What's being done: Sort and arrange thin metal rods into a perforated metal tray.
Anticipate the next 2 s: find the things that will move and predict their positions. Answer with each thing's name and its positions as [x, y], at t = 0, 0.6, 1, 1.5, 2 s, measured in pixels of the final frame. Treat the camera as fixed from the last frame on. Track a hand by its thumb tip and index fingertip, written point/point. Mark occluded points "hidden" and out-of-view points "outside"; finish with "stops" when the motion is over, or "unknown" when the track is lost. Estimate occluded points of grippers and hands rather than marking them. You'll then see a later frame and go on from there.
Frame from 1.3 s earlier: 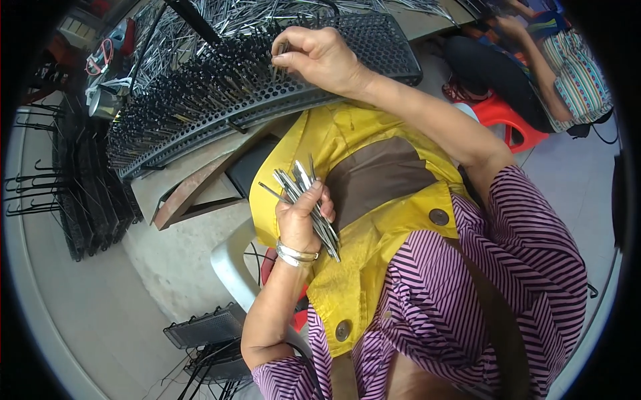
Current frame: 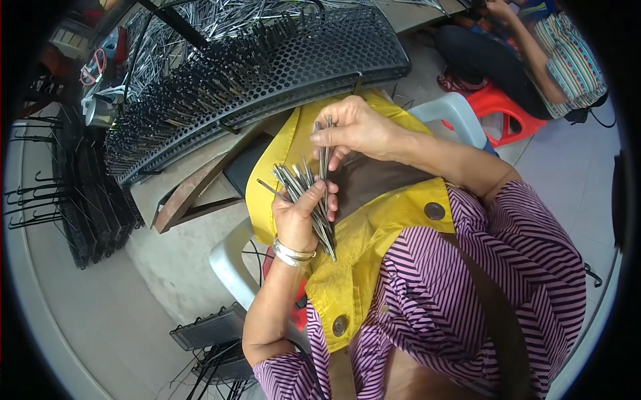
small bunch of thin metal rods: [324, 152] [298, 59] [279, 64] [261, 73] [247, 74]
right hand: [315, 140]/[314, 142] [302, 44]/[298, 43] [280, 54]/[278, 50] [254, 73]/[260, 65] [244, 70]/[245, 61]

